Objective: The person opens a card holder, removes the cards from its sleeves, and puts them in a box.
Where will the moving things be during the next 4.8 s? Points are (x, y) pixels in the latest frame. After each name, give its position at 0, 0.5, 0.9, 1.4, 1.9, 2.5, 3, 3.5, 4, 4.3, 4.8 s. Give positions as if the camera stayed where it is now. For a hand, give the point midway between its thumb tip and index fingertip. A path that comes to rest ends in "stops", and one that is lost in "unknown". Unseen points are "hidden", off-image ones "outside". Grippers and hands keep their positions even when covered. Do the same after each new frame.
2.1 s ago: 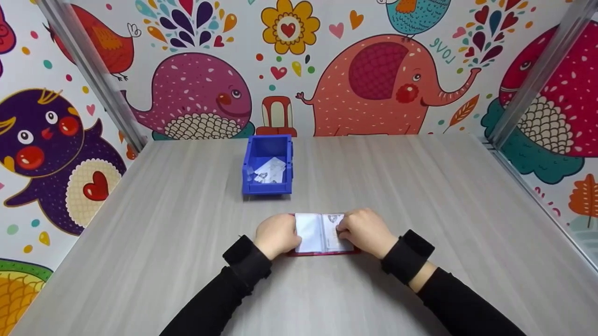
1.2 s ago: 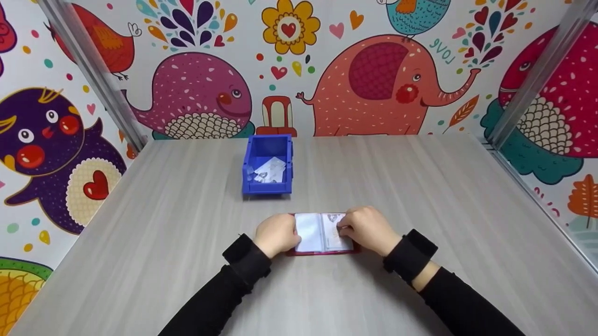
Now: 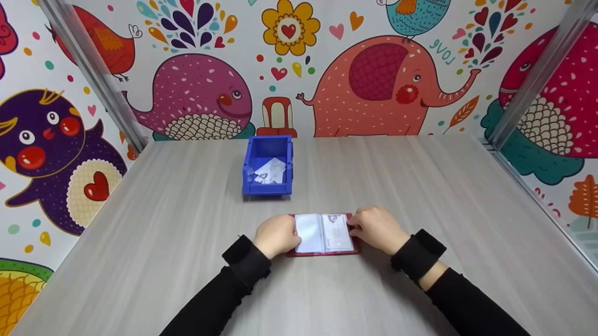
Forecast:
white printed card: (337, 231) (336, 231) (337, 231) (336, 232) (337, 232) (336, 231) (336, 231) (336, 231) (336, 231) (333, 231) (324, 231)
left hand: (292, 242) (292, 242) (292, 242) (298, 239) (317, 242) (315, 244) (318, 244) (324, 245) (324, 244) (319, 244) (309, 244)

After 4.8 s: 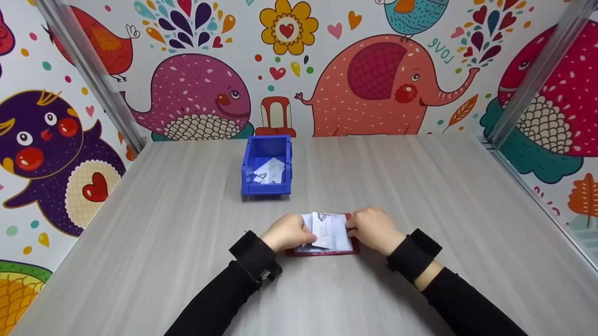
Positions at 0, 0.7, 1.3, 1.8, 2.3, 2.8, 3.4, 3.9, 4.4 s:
white printed card: (323, 231) (314, 229) (309, 226) (289, 193) (270, 167) (265, 164) (270, 164) (269, 169) (269, 171)
left hand: (308, 244) (297, 241) (288, 237) (272, 209) (259, 186) (256, 183) (261, 179) stops

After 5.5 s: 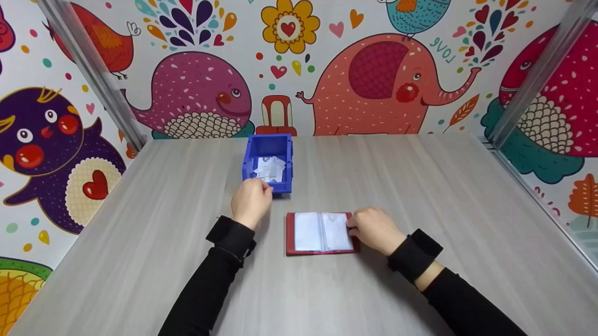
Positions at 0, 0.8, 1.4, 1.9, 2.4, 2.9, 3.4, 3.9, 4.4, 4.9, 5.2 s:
left hand: (270, 194) (287, 212) (295, 224) (295, 229) stops
right hand: (352, 237) (352, 237) (352, 236) (352, 237) (352, 236) (351, 235) (347, 226) (346, 225) (347, 227) stops

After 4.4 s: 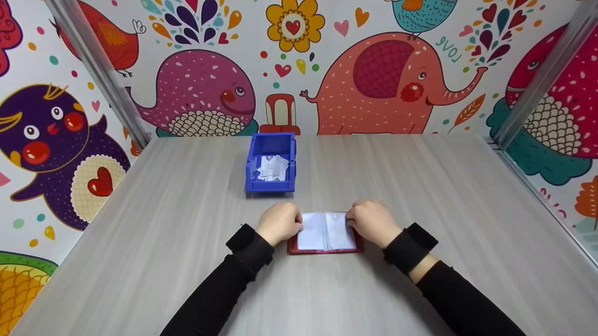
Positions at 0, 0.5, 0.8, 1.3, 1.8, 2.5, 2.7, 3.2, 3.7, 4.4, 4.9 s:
left hand: (299, 231) (299, 231) (299, 231) (298, 231) (299, 230) (299, 230) (299, 230) (298, 231) (303, 227) (325, 237) (325, 247)
right hand: (350, 227) (351, 229) (351, 230) (347, 232) (344, 233) (340, 236) stops

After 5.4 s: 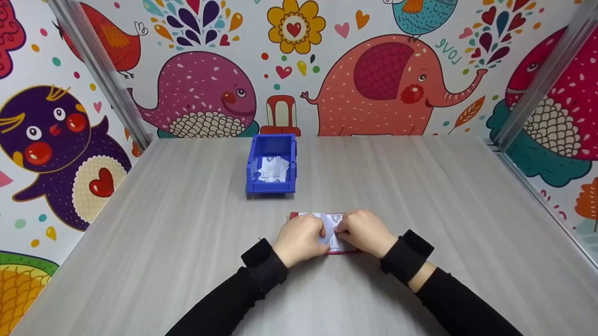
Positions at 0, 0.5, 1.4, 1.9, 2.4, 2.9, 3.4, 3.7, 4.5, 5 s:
left hand: (321, 247) (320, 247) (312, 240) (306, 236) (298, 237) (294, 236) stops

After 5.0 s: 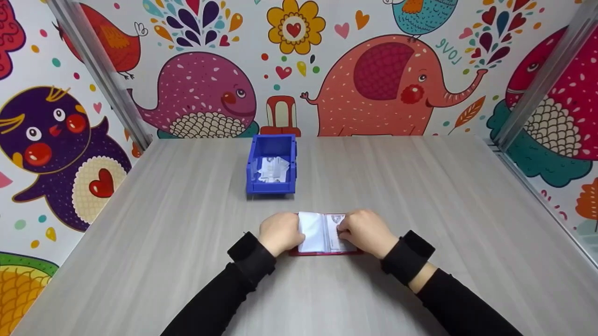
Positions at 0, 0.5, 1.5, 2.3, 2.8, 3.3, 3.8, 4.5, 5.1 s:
left hand: (295, 241) (296, 239) (296, 240) (296, 240) (295, 239) (295, 239) (306, 236) (317, 237) (318, 240)
right hand: (343, 240) (343, 240) (342, 238) (353, 231) stops

